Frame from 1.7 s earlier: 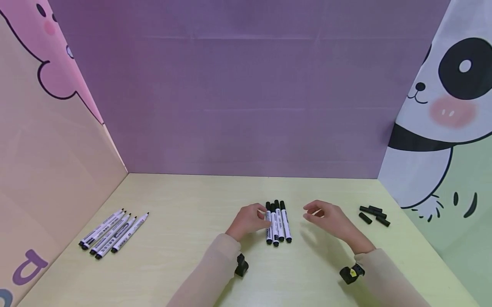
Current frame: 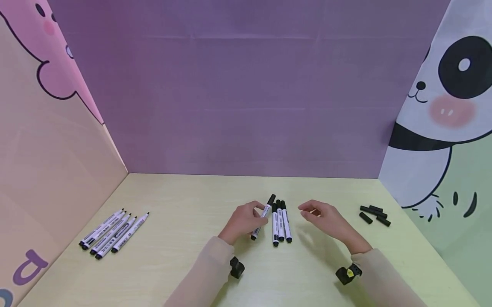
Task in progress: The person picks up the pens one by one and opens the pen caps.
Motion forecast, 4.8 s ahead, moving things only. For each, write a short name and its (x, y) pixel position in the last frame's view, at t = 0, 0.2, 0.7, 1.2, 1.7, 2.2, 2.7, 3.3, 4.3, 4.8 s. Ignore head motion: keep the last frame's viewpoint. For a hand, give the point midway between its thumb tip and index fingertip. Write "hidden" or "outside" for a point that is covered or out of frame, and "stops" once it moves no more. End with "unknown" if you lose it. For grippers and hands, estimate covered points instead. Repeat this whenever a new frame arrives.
black pen cap: (271, 200) (273, 198) (278, 199) (283, 203) (284, 209) (282, 209) (283, 205) (284, 205) (291, 200) (294, 200)
left hand: (259, 213) (260, 212) (262, 213) (265, 218) (267, 220) (271, 216) (272, 212) (274, 213) (261, 214) (258, 213)
right hand: (292, 210) (291, 209) (284, 204) (279, 202) (277, 204) (276, 204) (274, 203) (275, 203) (281, 197) (284, 196)

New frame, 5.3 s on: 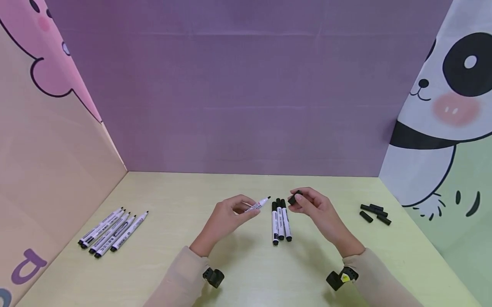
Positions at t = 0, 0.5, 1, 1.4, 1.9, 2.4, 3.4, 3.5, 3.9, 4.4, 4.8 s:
white marker pen: (252, 209) (235, 205) (216, 204) (199, 202) (178, 203) (164, 209) (147, 222) (147, 222) (146, 227) (145, 230) (144, 233)
black pen cap: (294, 199) (296, 198) (298, 198) (300, 196) (301, 195) (300, 194) (300, 196) (301, 196) (301, 196) (305, 196) (312, 197)
left hand: (251, 209) (235, 202) (214, 201) (196, 200) (174, 202) (159, 209) (143, 220) (143, 220) (142, 221) (142, 218) (145, 215)
right hand: (284, 195) (286, 195) (289, 195) (289, 198) (292, 197) (292, 197) (292, 199) (292, 199) (293, 199) (297, 198) (304, 200)

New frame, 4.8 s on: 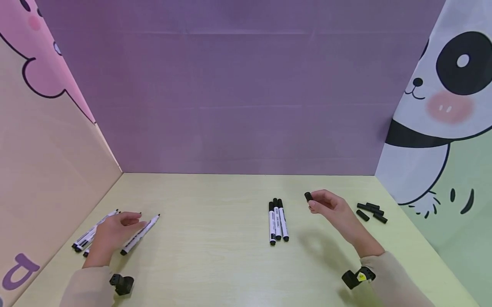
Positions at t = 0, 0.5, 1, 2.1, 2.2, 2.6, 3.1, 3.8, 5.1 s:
black pen cap: (308, 197) (318, 199) (336, 202) (365, 208) (367, 209) (372, 215) (375, 219) (374, 221) hidden
left hand: (141, 217) (145, 216) (158, 214) (181, 214) (183, 214) (190, 216) (199, 216) (207, 216) (225, 214)
right hand: (300, 200) (311, 201) (327, 204) (357, 210) (358, 211) (362, 216) (366, 218) (366, 219) (347, 211)

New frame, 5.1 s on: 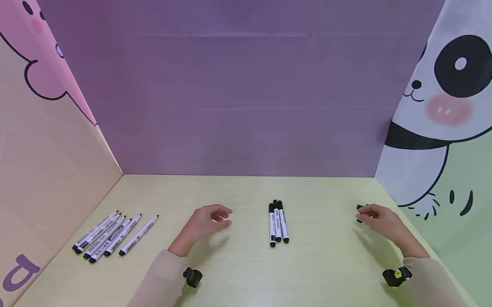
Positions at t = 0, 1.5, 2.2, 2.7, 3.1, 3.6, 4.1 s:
white marker pen: (272, 226) (272, 226) (272, 226) (264, 225) (262, 222) (268, 222) (270, 224)
black pen cap: (271, 208) (271, 208) (271, 208) (270, 207) (271, 204) (280, 203) (286, 205)
left hand: (225, 215) (260, 217) (265, 218) (260, 218) (260, 215) (266, 215) (269, 217)
right hand: (347, 213) (306, 211) (300, 213) (295, 213) (290, 211) (288, 204) (283, 202)

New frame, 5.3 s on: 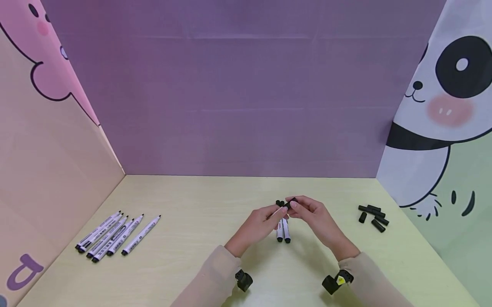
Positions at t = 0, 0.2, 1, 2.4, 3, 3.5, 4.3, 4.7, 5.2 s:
white marker pen: (274, 215) (276, 212) (277, 210) (254, 204) (226, 206) (201, 209) (173, 217) (163, 223) (154, 226)
black pen cap: (290, 204) (291, 202) (293, 199) (300, 197) (301, 197) (302, 197) (305, 199) stops
left hand: (280, 211) (281, 209) (280, 208) (253, 201) (227, 201) (203, 201) (173, 210) (164, 215) (154, 218)
right hand: (280, 201) (280, 200) (284, 196) (288, 196) (291, 202) (293, 201) (297, 202) stops

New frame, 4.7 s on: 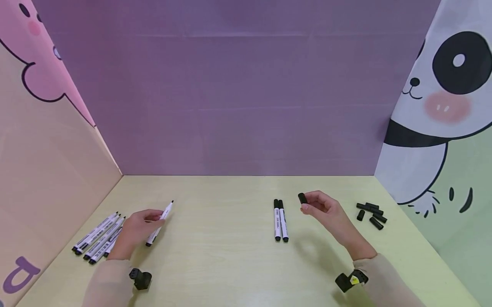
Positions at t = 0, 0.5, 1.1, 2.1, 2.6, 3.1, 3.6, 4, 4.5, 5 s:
white marker pen: (160, 223) (150, 226) (149, 229) stops
black pen cap: (302, 199) (303, 199) (304, 199) (323, 202) (338, 205) (355, 212) (365, 216) (369, 221) (368, 223) (368, 225)
left hand: (161, 215) (151, 219) (149, 221) (158, 212) (168, 211) (179, 210) (192, 212) (200, 212) (212, 214) (218, 215)
right hand: (294, 202) (294, 202) (296, 202) (315, 204) (330, 206) (346, 213) (357, 217) (361, 220) stops

